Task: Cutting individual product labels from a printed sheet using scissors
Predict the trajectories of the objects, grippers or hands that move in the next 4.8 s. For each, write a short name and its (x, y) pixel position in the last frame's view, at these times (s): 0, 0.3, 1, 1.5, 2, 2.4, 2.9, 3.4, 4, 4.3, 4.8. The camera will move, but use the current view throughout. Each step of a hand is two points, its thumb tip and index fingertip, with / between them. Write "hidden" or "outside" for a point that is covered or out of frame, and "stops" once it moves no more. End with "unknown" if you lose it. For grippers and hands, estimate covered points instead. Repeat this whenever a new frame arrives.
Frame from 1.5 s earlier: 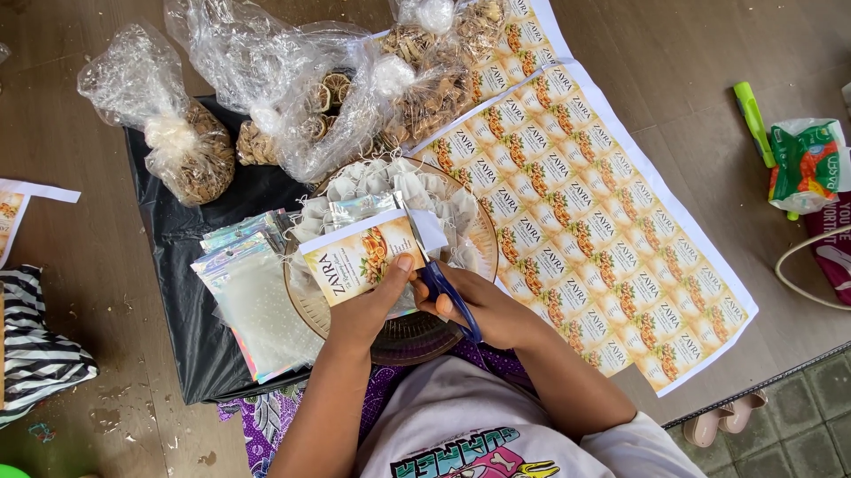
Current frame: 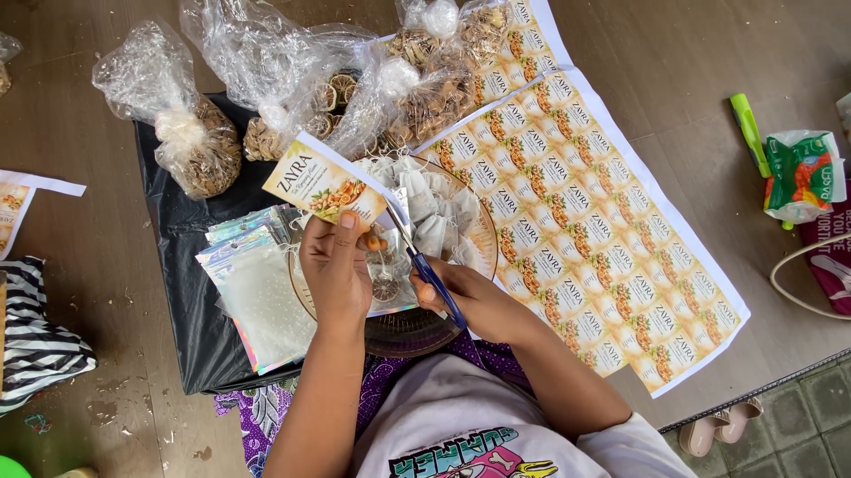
single ZAYRA product label: (324, 183) (339, 177) (348, 176) (339, 178) (336, 179) (336, 180) (341, 185) (343, 186) (344, 181) (342, 185) (340, 193)
left hand: (350, 215)/(349, 212) (354, 207)/(359, 214) (359, 214)/(363, 232) (359, 216)/(363, 236) (351, 218)/(351, 237) (349, 219)/(350, 240) (350, 220)/(351, 241) (352, 221)/(354, 238) (394, 236)/(361, 198) (365, 235)/(297, 204) (360, 232)/(297, 207)
right hand: (420, 280)/(426, 301) (420, 277)/(420, 296) (424, 282)/(419, 285) (420, 279)/(416, 283) (422, 280)/(422, 286) (421, 282)/(423, 289) (421, 285)/(424, 290) (421, 280)/(426, 292) (418, 278)/(425, 293) (419, 279)/(426, 294) (419, 283)/(429, 298)

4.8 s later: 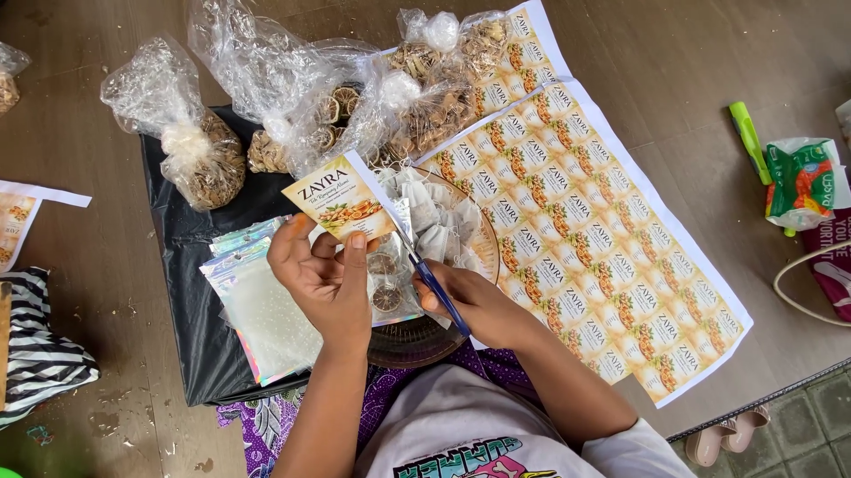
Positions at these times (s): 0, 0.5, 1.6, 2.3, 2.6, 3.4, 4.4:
single ZAYRA product label: (340, 199) (347, 191) (352, 195) (349, 196) (354, 196) stops
left hand: (360, 238)/(298, 213) (363, 239)/(310, 207) (371, 244)/(321, 217) (371, 244)/(319, 218) (373, 243)/(321, 213) stops

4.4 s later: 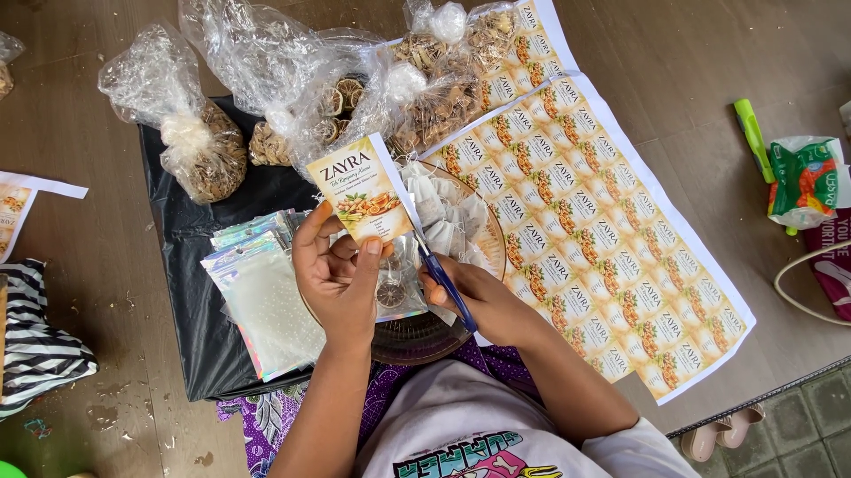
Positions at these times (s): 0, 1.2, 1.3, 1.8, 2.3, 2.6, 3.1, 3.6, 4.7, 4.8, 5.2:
single ZAYRA product label: (362, 191) (368, 194) (368, 193) (374, 196) (379, 197) (380, 197) (380, 197) (388, 200) (387, 200) (391, 200) (399, 204)
left hand: (375, 241)/(323, 205) (378, 243)/(329, 206) (380, 243)/(330, 205) (384, 244)/(335, 205) (388, 244)/(341, 205) (387, 244)/(341, 206) (389, 245)/(342, 206) (395, 247)/(352, 207) (394, 246)/(351, 208) (396, 247)/(353, 208) (400, 251)/(360, 211)
right hand: (430, 281)/(434, 297) (429, 282)/(432, 296) (430, 282)/(432, 296) (434, 280)/(433, 294) (436, 280)/(433, 293) (435, 276)/(432, 292) (435, 278)/(432, 293) (439, 275)/(434, 289) (438, 273)/(433, 290) (438, 273)/(433, 289) (447, 275)/(433, 282)

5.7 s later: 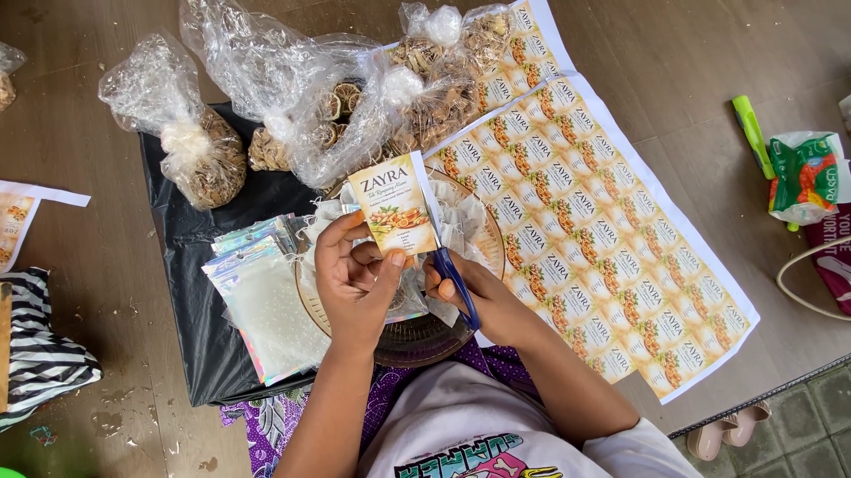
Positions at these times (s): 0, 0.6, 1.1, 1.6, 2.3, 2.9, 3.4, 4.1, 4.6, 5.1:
single ZAYRA product label: (394, 206) (393, 207) (375, 217) (373, 220) (383, 219) stops
left hand: (398, 254)/(357, 216) (396, 254)/(355, 216) (371, 246)/(331, 217) (371, 250)/(328, 217) (380, 253)/(339, 212) (383, 253)/(341, 211) (381, 253)/(341, 212) (377, 249)/(335, 211) (384, 251)/(343, 213) (386, 252)/(343, 214)
right hand: (443, 273)/(433, 285) (439, 271)/(434, 289) (429, 284)/(428, 294) (426, 283)/(426, 286) (434, 276)/(430, 289) stops

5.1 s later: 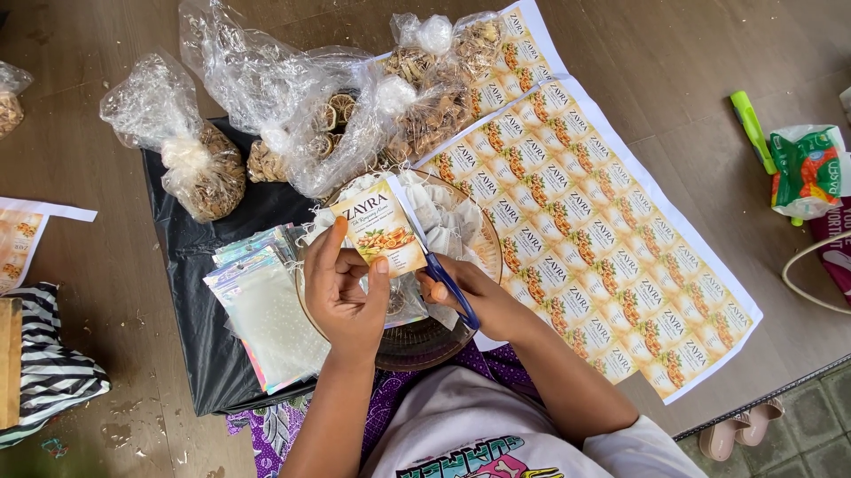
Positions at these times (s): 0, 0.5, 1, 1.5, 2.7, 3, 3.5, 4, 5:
single ZAYRA product label: (380, 227) (382, 228) (384, 234) (382, 233) (383, 235) (389, 238) (387, 237) (385, 236) (395, 239)
right hand: (428, 280)/(430, 294) (433, 281)/(429, 293) (433, 281)/(428, 292) (430, 279)/(431, 297) (432, 283)/(425, 292) (435, 281)/(422, 289) (433, 280)/(428, 294) (432, 280)/(430, 293) (443, 280)/(414, 275)

